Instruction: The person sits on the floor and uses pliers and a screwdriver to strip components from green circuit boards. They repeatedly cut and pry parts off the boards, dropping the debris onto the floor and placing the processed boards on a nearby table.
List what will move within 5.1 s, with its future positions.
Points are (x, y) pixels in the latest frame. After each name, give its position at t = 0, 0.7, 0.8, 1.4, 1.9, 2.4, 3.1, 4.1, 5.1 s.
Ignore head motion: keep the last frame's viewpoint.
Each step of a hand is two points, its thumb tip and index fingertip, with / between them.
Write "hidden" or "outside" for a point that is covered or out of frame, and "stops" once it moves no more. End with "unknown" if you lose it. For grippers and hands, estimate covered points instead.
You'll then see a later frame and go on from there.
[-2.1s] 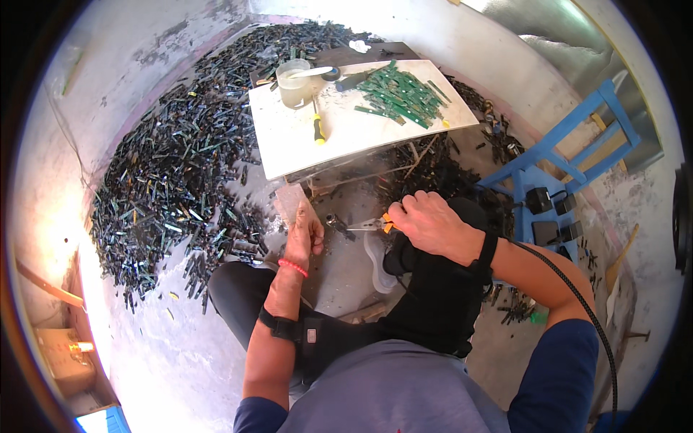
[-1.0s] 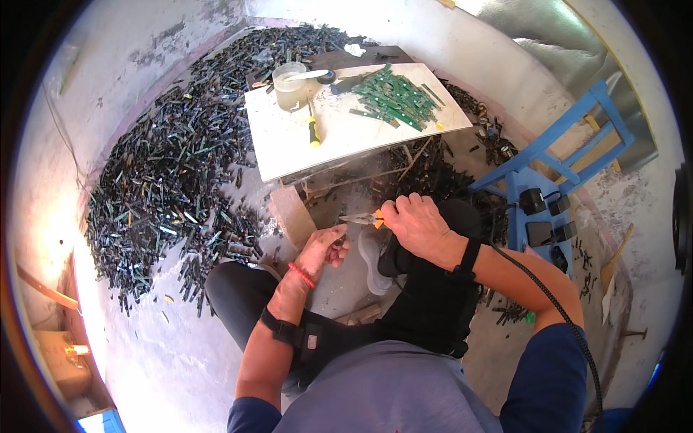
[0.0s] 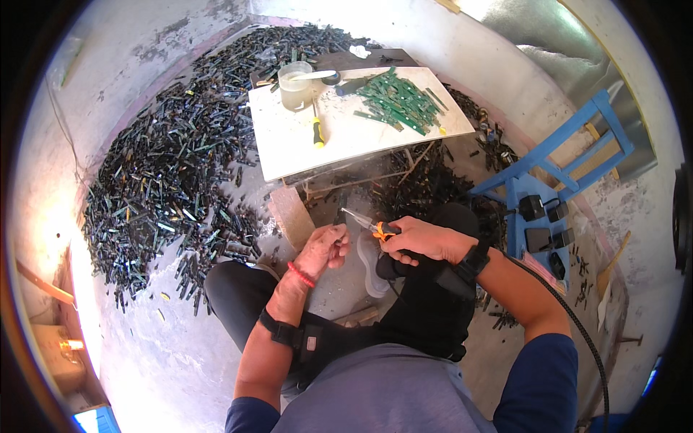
orange and black needle-nose pliers: (376, 228) (385, 205) (390, 201) (362, 178) (362, 174) (366, 175) (367, 174) (378, 156) (358, 121)
narrow green circuit board: (339, 219) (336, 216) (335, 219) (344, 216) (344, 222) (344, 218) (335, 217) (338, 210) (325, 204)
left hand: (341, 227)/(344, 243) (341, 232)/(336, 240) (339, 231)/(329, 237) (349, 229)/(337, 236) (348, 238)/(335, 242) (350, 231)/(345, 244) (319, 211)/(332, 240) (319, 210)/(325, 229) (311, 208)/(318, 223)
right hand: (386, 250)/(387, 251) (387, 224)/(391, 220) (391, 219)/(397, 210) (349, 196)/(360, 194) (349, 194)/(358, 193) (355, 195)/(357, 193) (354, 191)/(357, 191) (367, 169)/(367, 175) (349, 172)/(346, 178)

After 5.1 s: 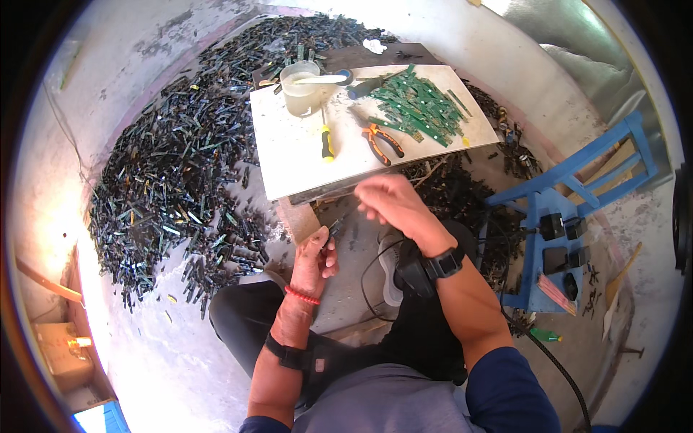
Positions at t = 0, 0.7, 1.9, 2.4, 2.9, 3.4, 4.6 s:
left hand: (320, 231)/(327, 245) (330, 231)/(337, 248) (322, 228)/(335, 261) (317, 236)/(329, 272) (314, 229)/(328, 264) (317, 227)/(332, 258) (311, 228)/(324, 258)
right hand: (362, 192)/(359, 196) (363, 204)/(355, 200) (359, 201)/(347, 199) (355, 207)/(347, 207) (355, 199)/(344, 200) (349, 196)/(343, 198) (350, 204)/(347, 205)

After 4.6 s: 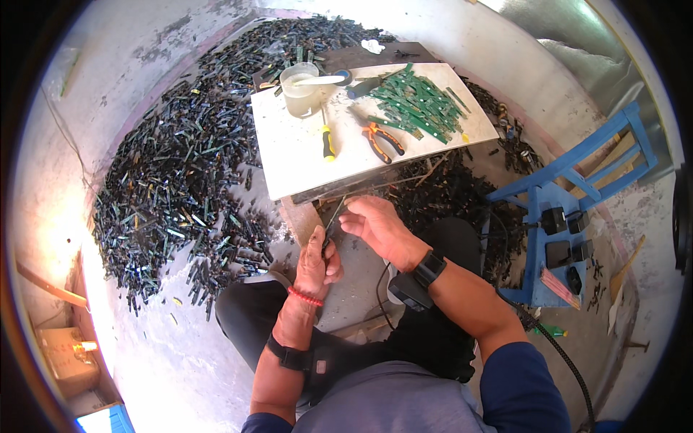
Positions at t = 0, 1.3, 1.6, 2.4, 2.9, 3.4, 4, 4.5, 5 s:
yellow and black screwdriver: (326, 131) (349, 149) (363, 181) (353, 190) (355, 191) (350, 184) (355, 197) (345, 200) (360, 193)
narrow green circuit board: (334, 220) (317, 197) (322, 190) (331, 184) (327, 184) (327, 184) (318, 184) (315, 185) (321, 194)
left hand: (314, 227)/(328, 256) (306, 211)/(324, 235) (314, 203)/(328, 224) (323, 197)/(336, 222) (319, 197)/(334, 222) (323, 197)/(336, 220) (313, 198)/(324, 220) (315, 198)/(326, 223) (303, 203)/(323, 223)
right hand: (352, 201)/(349, 203) (362, 166)/(366, 157) (385, 193)/(383, 176) (377, 202)/(370, 192) (377, 201)/(373, 194) (370, 190)/(368, 187) (372, 201)/(363, 199) (362, 213)/(353, 198) (372, 192)/(364, 197)

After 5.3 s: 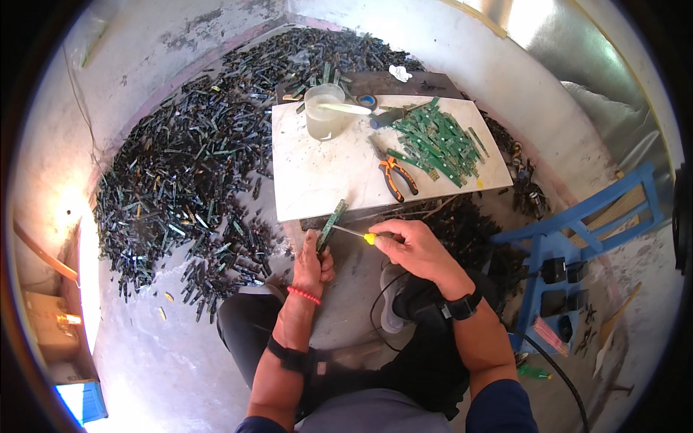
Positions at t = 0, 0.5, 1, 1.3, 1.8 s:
yellow and black screwdriver: (372, 238) (377, 245) (391, 204) (383, 223) (363, 239)
narrow green circuit board: (331, 224) (335, 227) (353, 239) (347, 248) (327, 226)
left hand: (308, 230)/(325, 254) (312, 228)/(325, 256) (327, 233)/(334, 263) (316, 230)/(329, 259) (312, 227)/(344, 250)
right hand: (379, 240)/(374, 235) (389, 242)/(377, 243) (378, 218)/(377, 221) (377, 242)/(381, 244) (345, 252)/(350, 251)

